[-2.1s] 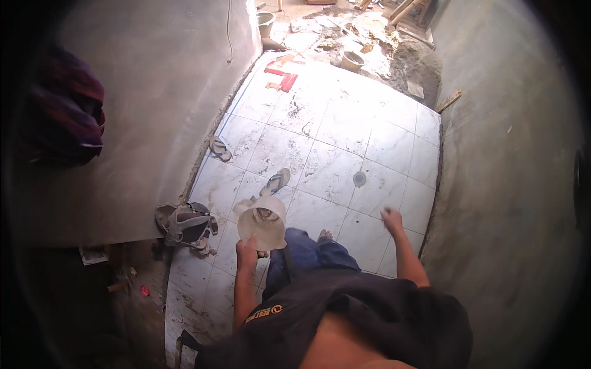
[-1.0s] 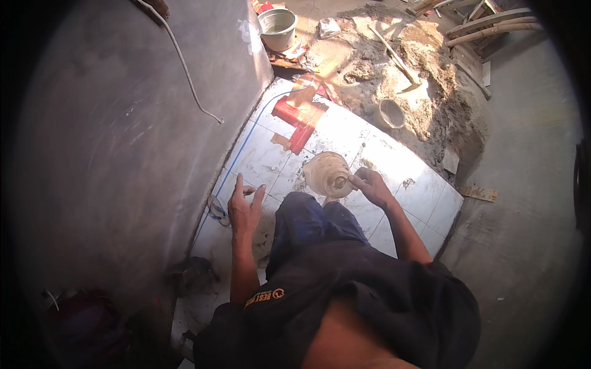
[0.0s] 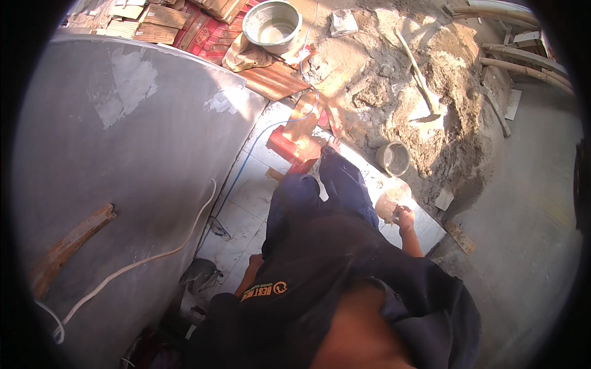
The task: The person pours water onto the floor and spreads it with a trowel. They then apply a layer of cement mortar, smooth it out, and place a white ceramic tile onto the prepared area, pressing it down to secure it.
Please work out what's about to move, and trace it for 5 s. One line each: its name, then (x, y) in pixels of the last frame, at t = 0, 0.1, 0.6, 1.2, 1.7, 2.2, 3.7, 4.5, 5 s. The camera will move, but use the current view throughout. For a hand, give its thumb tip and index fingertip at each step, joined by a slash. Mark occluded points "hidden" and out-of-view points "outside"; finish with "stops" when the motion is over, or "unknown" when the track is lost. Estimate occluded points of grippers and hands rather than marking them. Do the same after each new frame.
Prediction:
translucent plastic jug: (392, 200) (406, 168) (321, 24) (284, 30) (289, 32) (294, 36) (285, 78) (232, 259) (229, 305)
large grey-green basin: (272, 26) (272, 26) (272, 26) (272, 26) (272, 26) (285, 33) (260, 37) hidden hidden
left hand: (265, 258)/(263, 253) (276, 258)/(274, 252) (151, 153)/(113, 176) (265, 147)/(254, 159) (296, 65)/(288, 75) (284, 55)/(277, 57) (383, 182)/(385, 186) (343, 261)/(343, 259) (370, 246)/(377, 243)
right hand: (398, 204)/(396, 207) (408, 181)/(405, 183) (329, 38)/(328, 41) (286, 37)/(288, 36) (285, 41)/(287, 41) (297, 50)/(295, 48) (298, 57)/(297, 59) (234, 251)/(238, 248) (231, 299)/(232, 297)

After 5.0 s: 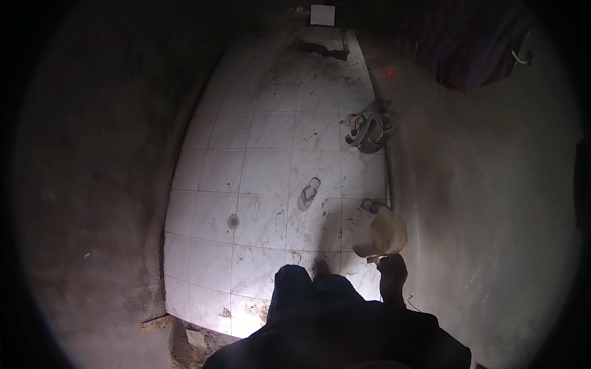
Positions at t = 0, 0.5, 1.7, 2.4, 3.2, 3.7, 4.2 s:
translucent plastic jug: (380, 232) (350, 123) (342, 39) (342, 22) (342, 5) (336, 12) (326, 24)
left hand: (248, 319)/(244, 320) (210, 198)/(204, 198) outside (265, 31)/(260, 29) (279, 21)/(275, 23) (303, 23)/(295, 25) (316, 30)/(308, 32)
right hand: (383, 261)/(383, 265) (354, 148)/(356, 141) (347, 37)/(344, 39) (345, 23)/(344, 25) (347, 5)/(345, 6) (340, 12)/(339, 12) (330, 24)/(330, 25)

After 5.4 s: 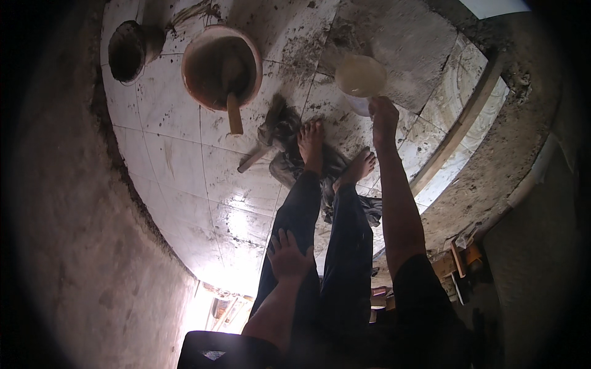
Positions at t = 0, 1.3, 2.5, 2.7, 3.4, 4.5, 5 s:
translucent plastic jug: (361, 81) (372, 110) (417, 141) (412, 138) (370, 115) (344, 101) (373, 112)
right hand: (374, 99)/(373, 106) (383, 130)/(377, 133) (422, 159)/(418, 159) (417, 158)/(413, 156) (376, 140)/(374, 142) (350, 125)/(351, 124) (378, 134)/(376, 136)

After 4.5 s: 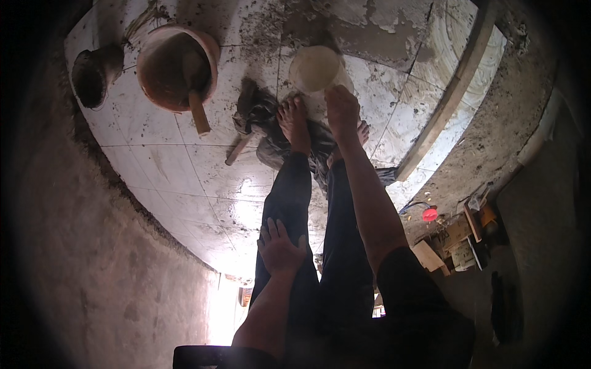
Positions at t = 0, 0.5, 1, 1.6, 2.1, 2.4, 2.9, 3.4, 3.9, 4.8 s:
translucent plastic jug: (316, 71) (354, 77) (408, 103) (423, 84) (434, 40) (429, 26) (393, 0) outside outside (344, 17)
right hand: (328, 96)/(329, 94) (363, 100)/(362, 103) (418, 121)/(411, 122) (439, 100)/(426, 101) (447, 52)/(441, 54) (438, 35)/(437, 34) (403, 5)/(401, 4) outside outside (361, 28)/(359, 26)

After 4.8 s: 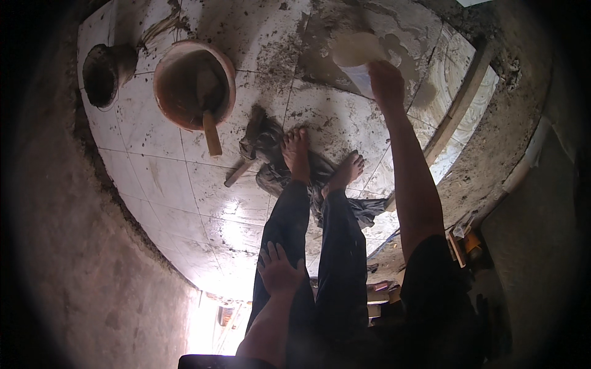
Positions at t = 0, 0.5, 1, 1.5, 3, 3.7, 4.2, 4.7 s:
translucent plastic jug: (358, 59) (404, 72) (397, 53) (401, 32) (456, 70) (455, 85) (436, 112) (415, 160)
right hand: (373, 71)/(371, 69) (415, 78)/(415, 79) (407, 58)/(407, 55) (416, 36)/(415, 34) (474, 70)/(469, 74) (469, 91)/(465, 93) (449, 126)/(443, 131) (423, 187)/(417, 181)

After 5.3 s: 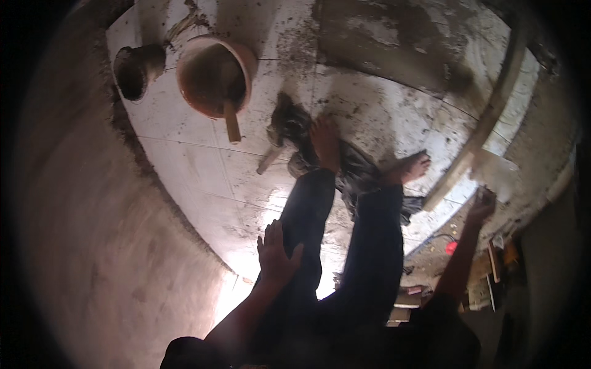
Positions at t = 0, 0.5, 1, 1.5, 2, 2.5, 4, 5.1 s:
wooden-handled trowel: (229, 103) (228, 103) (183, 122) (413, 16) (474, 11) outside outside (353, 22)
left hand: (300, 246)/(278, 223) (232, 117)/(232, 124) (196, 153)/(203, 139) (400, 80)/(385, 46) (368, 215)/(415, 136) (380, 206)/(414, 181) (342, 233)/(359, 207) (360, 227)/(382, 212)
right hand: (487, 193)/(484, 190) (493, 196)/(490, 190) (494, 204)/(499, 193) (377, 48)/(375, 40) (466, 34)/(472, 35) (445, 22)/(449, 17) (407, 5)/(414, 2) (382, 45)/(385, 41)

